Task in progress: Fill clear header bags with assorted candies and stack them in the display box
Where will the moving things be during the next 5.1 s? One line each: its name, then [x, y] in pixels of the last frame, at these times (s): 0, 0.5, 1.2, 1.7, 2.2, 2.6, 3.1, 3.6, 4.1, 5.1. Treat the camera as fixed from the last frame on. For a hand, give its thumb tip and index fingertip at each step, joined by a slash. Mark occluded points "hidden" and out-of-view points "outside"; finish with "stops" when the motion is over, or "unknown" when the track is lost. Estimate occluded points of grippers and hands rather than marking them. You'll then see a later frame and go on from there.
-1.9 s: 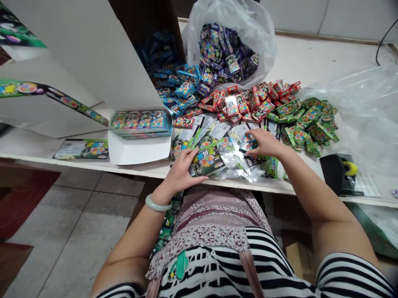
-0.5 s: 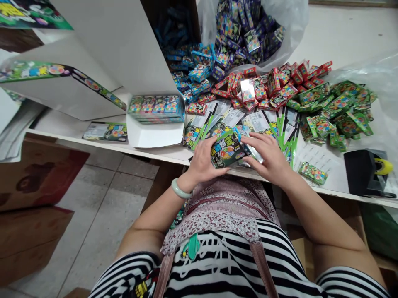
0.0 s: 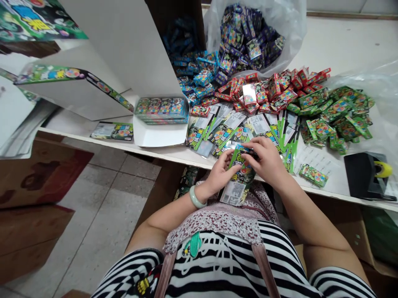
clear header bag with black-green card: [238, 173] [234, 184] [233, 179] [229, 182] [216, 169] [200, 152] [227, 177] [238, 182] [239, 183] [237, 178]
blue candy pack: [243, 149] [233, 161] [236, 156] [229, 160] [218, 149] [203, 134] [226, 145] [240, 161] [243, 163] hidden
left hand: [242, 166]/[237, 150] [231, 174]/[229, 161] [229, 172]/[227, 153] [225, 175]/[225, 161] [159, 163]/[149, 147] [162, 162]/[153, 148] [216, 167]/[210, 143] [229, 162]/[228, 157] [239, 161]/[235, 161] [234, 156]/[233, 154]
right hand: [244, 153]/[240, 146] [232, 165]/[230, 164] [245, 167]/[244, 159] [235, 171]/[234, 161] unknown

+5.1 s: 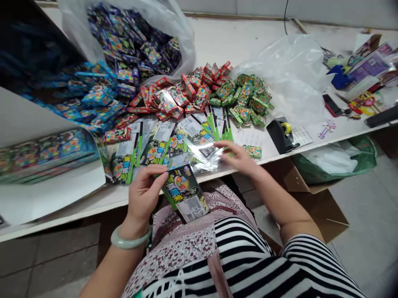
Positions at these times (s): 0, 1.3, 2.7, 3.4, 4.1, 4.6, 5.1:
clear header bag with black-green card: [185, 192] [184, 193] [35, 151] [27, 152] stops
left hand: [166, 174]/[164, 173] [172, 173]/[173, 173] [42, 157]/[36, 145] [170, 161]/[153, 141] [168, 163]/[151, 147] [166, 163]/[147, 149] [165, 160]/[150, 148]
right hand: [221, 153]/[215, 147] [173, 171]/[184, 167] [175, 165]/[180, 164] [160, 145]/[164, 130] [165, 148]/[165, 129] [174, 142]/[174, 131] [173, 152]/[174, 140]

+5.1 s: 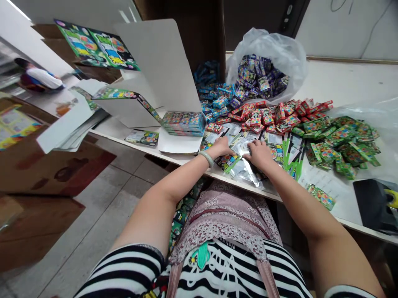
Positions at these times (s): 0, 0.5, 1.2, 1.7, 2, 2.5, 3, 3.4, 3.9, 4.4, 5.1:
second clear header bag with black-green card: [235, 147] [222, 150] [237, 149] [242, 153] [247, 159] [251, 185] [247, 194] [244, 193] [242, 193] [245, 194] [249, 192]
left hand: [235, 157]/[230, 143] [219, 139]/[219, 140] [230, 151]/[235, 142] [237, 144]/[241, 148] [239, 168]/[239, 168] [247, 172]/[247, 152] [246, 166]/[244, 162] [248, 170]/[243, 168] [241, 174]/[241, 174] [242, 168]/[240, 168] [247, 167]/[246, 167]
right hand: [244, 154]/[249, 146] [248, 140]/[245, 132] [244, 145]/[240, 148] [247, 156]/[253, 158] [250, 165]/[257, 165] [266, 173]/[280, 159] [266, 175]/[269, 166] [258, 175]/[263, 175] [257, 180]/[257, 179] [314, 171]/[309, 167] [338, 184]/[335, 184]

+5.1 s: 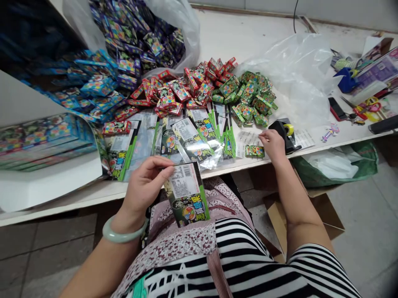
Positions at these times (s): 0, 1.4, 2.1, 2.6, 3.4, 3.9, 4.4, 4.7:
second clear header bag with black-green card: [187, 194] [180, 202] [164, 143] [171, 146] [173, 151] [178, 161] [175, 160] [174, 159]
green candy pack: hidden hidden [245, 112] [224, 130] [201, 152] [204, 156] [199, 152] [197, 148]
left hand: [172, 168]/[171, 168] [181, 176]/[171, 165] [138, 146]/[128, 145] [157, 159]/[139, 142] [172, 170]/[164, 135] [177, 182]/[175, 145] [173, 181]/[170, 145] [174, 181]/[166, 142]
right hand: [260, 137]/[258, 137] [173, 171]/[180, 165] [248, 111]/[250, 108] [226, 121]/[222, 123] [209, 161]/[191, 144] [208, 165]/[190, 149] [205, 160]/[192, 144] [203, 159]/[188, 139]

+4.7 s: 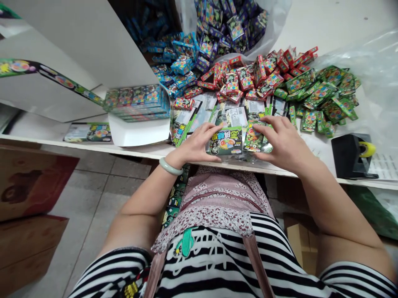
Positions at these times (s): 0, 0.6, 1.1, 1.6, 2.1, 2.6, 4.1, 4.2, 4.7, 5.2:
second clear header bag with black-green card: [226, 142] [224, 149] [224, 145] [213, 134] [214, 133] [213, 137] [221, 146] [222, 145] [208, 131] [198, 123]
green candy pack: [254, 138] [249, 150] hidden hidden hidden hidden hidden hidden hidden hidden
red candy pack: hidden hidden hidden [274, 79] [263, 101] [252, 131] [241, 145] [240, 143] hidden hidden
left hand: [220, 161]/[225, 125] [220, 167]/[224, 132] [222, 162]/[221, 128] [215, 153]/[207, 118] [215, 152]/[208, 116] [213, 156]/[207, 123] [220, 166]/[219, 130] [220, 164]/[216, 128] [213, 153]/[199, 115] [204, 147]/[182, 104]
right hand: [255, 150]/[249, 126] [250, 163]/[247, 142] [237, 157]/[235, 146] [268, 83]/[278, 72] [256, 108]/[260, 103] [252, 141]/[246, 124] [238, 160]/[230, 137] [237, 156]/[233, 128] [234, 92]/[233, 91] [210, 48]/[217, 41]

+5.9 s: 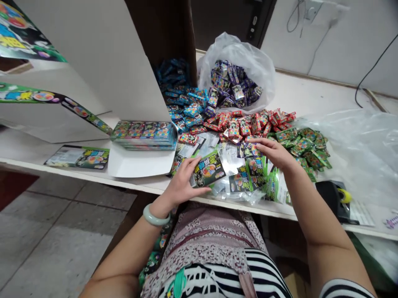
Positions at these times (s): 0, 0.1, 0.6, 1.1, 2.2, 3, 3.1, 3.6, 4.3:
second clear header bag with black-green card: [208, 170] [209, 168] [209, 174] [211, 172] [223, 183] [206, 175] [205, 177] [187, 173] [217, 175]
purple candy pack: [249, 150] [249, 156] [252, 164] [260, 165] [247, 184] hidden hidden hidden hidden
second blue candy pack: hidden hidden hidden hidden hidden hidden hidden [203, 109] [249, 163]
left hand: [210, 189]/[203, 155] [210, 190]/[204, 157] [211, 193]/[205, 160] [213, 191]/[207, 159] [218, 203]/[221, 168] [210, 199]/[201, 159] [206, 204]/[196, 160] [192, 197]/[178, 155] [216, 194]/[212, 161]
right hand: [253, 145]/[248, 143] [254, 152]/[250, 148] [255, 159]/[253, 154] [255, 174]/[253, 157] [254, 194]/[241, 181] [222, 137]/[221, 138] [206, 126]/[205, 126] [200, 112]/[200, 110] [248, 153]/[250, 150]

